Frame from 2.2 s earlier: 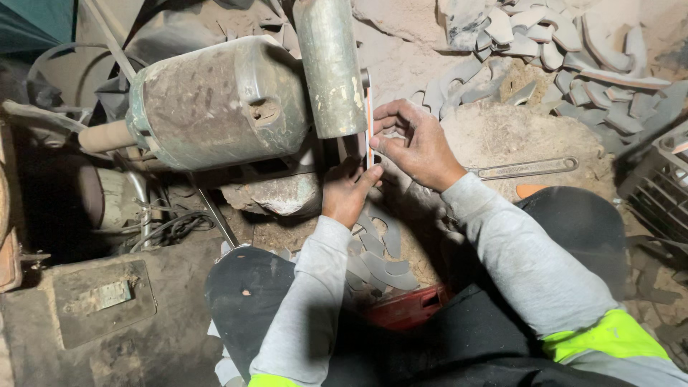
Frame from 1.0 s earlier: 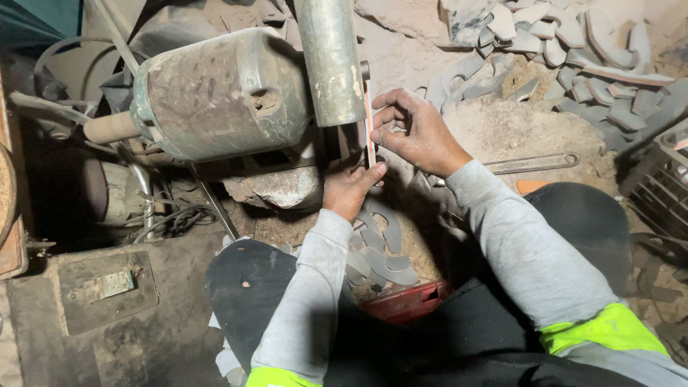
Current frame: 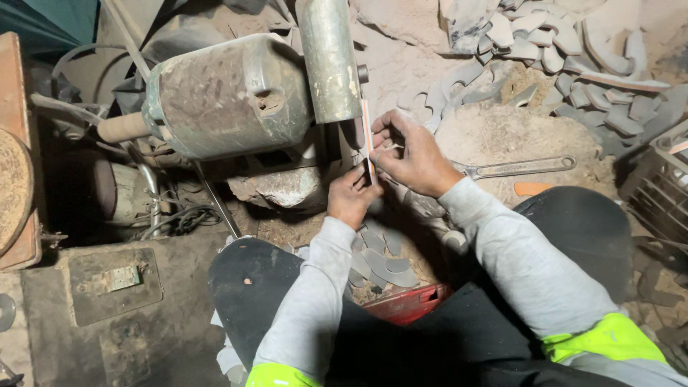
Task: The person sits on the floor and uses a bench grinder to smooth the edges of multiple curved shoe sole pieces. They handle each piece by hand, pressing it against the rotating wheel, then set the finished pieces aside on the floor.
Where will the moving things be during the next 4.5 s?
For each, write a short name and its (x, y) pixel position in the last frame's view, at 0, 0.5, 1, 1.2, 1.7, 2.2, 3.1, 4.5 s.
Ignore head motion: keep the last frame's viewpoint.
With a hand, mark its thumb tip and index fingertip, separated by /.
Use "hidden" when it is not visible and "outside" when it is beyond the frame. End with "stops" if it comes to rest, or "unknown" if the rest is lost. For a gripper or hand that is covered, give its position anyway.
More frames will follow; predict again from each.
curved gray sole piece with orange-striped edge: (368, 142) (378, 142) (393, 159) (394, 150) (374, 120) (373, 134) (391, 146) (384, 129)
left hand: (383, 188)/(378, 160) (382, 191)/(372, 161) (374, 194)/(360, 166) (385, 191)/(365, 163) (384, 171)/(378, 147) (385, 179)/(376, 154) (406, 190)/(395, 161) (389, 173)/(391, 154)
right hand: (374, 160)/(375, 138) (382, 163)/(383, 135) (409, 170)/(395, 136) (406, 163)/(393, 135) (378, 136)/(382, 119) (378, 143)/(381, 128) (397, 144)/(400, 123) (384, 139)/(388, 119)

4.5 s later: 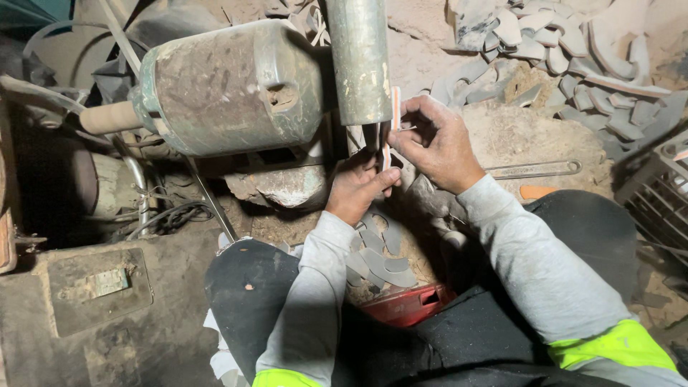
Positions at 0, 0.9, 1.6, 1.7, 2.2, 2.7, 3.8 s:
curved gray sole piece with orange-striped edge: (391, 127) (393, 130) (388, 163) (389, 149) (388, 169) (384, 166) (368, 197)
left hand: (395, 173)/(397, 152) (399, 177)/(400, 157) (398, 202)/(388, 181) (399, 193)/(393, 173) (400, 207)/(397, 190) (398, 206)/(398, 193) (372, 223)/(355, 187)
right hand: (393, 138)/(398, 116) (396, 140)/(399, 122) (392, 170)/(394, 156) (393, 158)/(396, 143) (390, 174)/(391, 162) (385, 173)/(392, 164) (418, 198)/(412, 180)

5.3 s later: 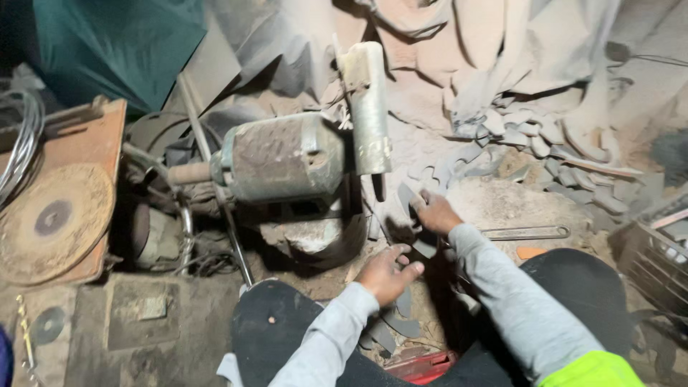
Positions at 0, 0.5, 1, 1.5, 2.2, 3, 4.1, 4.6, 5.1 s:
curved gray sole piece with orange-striped edge: (416, 215) (401, 204) (401, 205) (403, 210) (408, 206) (408, 207) (401, 218) (398, 203) (405, 222)
left hand: (419, 267)/(407, 248) (405, 235)/(418, 240) (407, 234)/(420, 238) (409, 244)/(419, 246) (460, 240)/(466, 246) (452, 234)/(456, 243) (423, 235)/(431, 230) (417, 213)/(427, 209) (412, 248)/(409, 243)
right hand: (408, 196)/(411, 197) (402, 188)/(407, 193) (397, 185)/(410, 191) (399, 192)/(409, 199) (406, 197)/(404, 195) (403, 187)/(405, 180) (396, 190)/(404, 195) (393, 170)/(399, 171) (411, 211)/(410, 215)

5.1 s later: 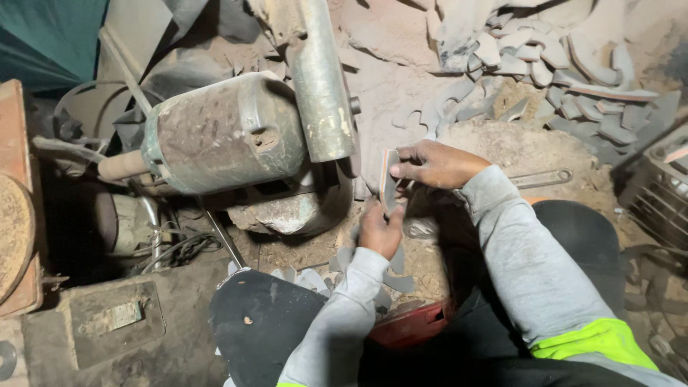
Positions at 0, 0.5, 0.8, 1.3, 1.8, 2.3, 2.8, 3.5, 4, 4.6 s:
curved gray sole piece with orange-striped edge: (389, 183) (382, 171) (380, 162) (387, 184) (397, 209) (411, 161) (395, 152) (405, 163) (385, 142) (418, 117)
left hand: (400, 208)/(396, 202) (401, 183)/(414, 178) (396, 169)/(410, 164) (392, 214)/(391, 203) (391, 216)/(389, 208) (434, 199)/(440, 202) (422, 189)/(433, 197) (433, 204)/(405, 186) (453, 144)/(466, 129) (460, 108)/(488, 96)
right hand: (393, 172)/(394, 175) (373, 139)/(380, 139) (368, 125)/(380, 126) (402, 179)/(397, 172) (393, 201)/(395, 202) (400, 143)/(396, 146) (386, 133)/(385, 128) (395, 150)/(407, 143) (387, 149)/(397, 149) (387, 145)/(393, 138)

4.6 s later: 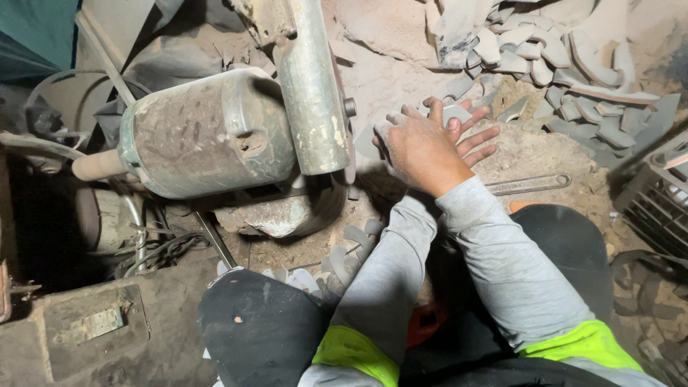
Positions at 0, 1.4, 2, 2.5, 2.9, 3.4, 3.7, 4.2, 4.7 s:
curved gray sole piece with orange-striped edge: (414, 116) (365, 126) (374, 153) (380, 156) (370, 157) (363, 148) (361, 150) (360, 154) (373, 190)
left hand: (458, 108)/(487, 96) (383, 170)/(388, 164) (439, 189)/(442, 204) (381, 201)/(377, 190) (383, 190)/(367, 166) (380, 179)/(373, 175) (377, 177)/(372, 171) (378, 186)/(373, 174) (393, 223)/(364, 197)
right hand: (381, 144)/(388, 137) (368, 124)/(377, 120) (377, 161)/(396, 154) (390, 147)/(397, 145) (377, 160)/(381, 143) (366, 154)/(368, 133) (365, 152)/(367, 132) (364, 159)/(365, 142) (382, 206)/(380, 189)

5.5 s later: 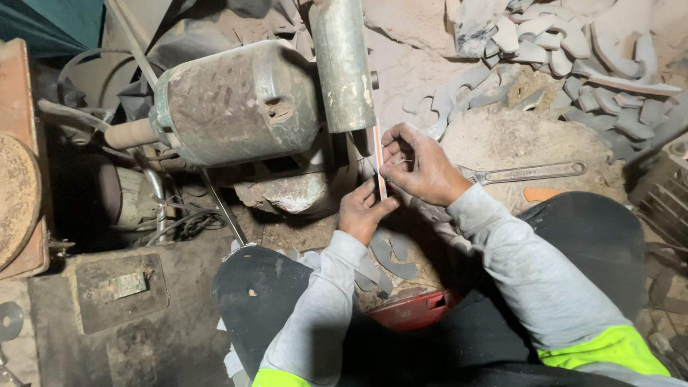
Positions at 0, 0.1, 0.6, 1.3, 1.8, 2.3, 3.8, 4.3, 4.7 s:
curved gray sole piece with orange-striped edge: (380, 159) (381, 166) (376, 146) (382, 136) (382, 131) (380, 145) (382, 163) (411, 162) (394, 139)
left hand: (396, 206)/(386, 175) (398, 210)/(383, 180) (391, 191)/(383, 162) (396, 181)/(385, 158) (396, 170)/(389, 147) (395, 187)/(386, 160) (406, 205)/(397, 179) (410, 204)/(393, 171) (405, 184)/(389, 155)
right hand: (384, 171)/(384, 149) (386, 179)/(386, 157) (384, 164)/(384, 142) (391, 158)/(387, 128) (385, 142)/(386, 113) (384, 156)/(384, 131) (388, 180)/(389, 157) (420, 164)/(411, 134) (405, 147)/(408, 125)

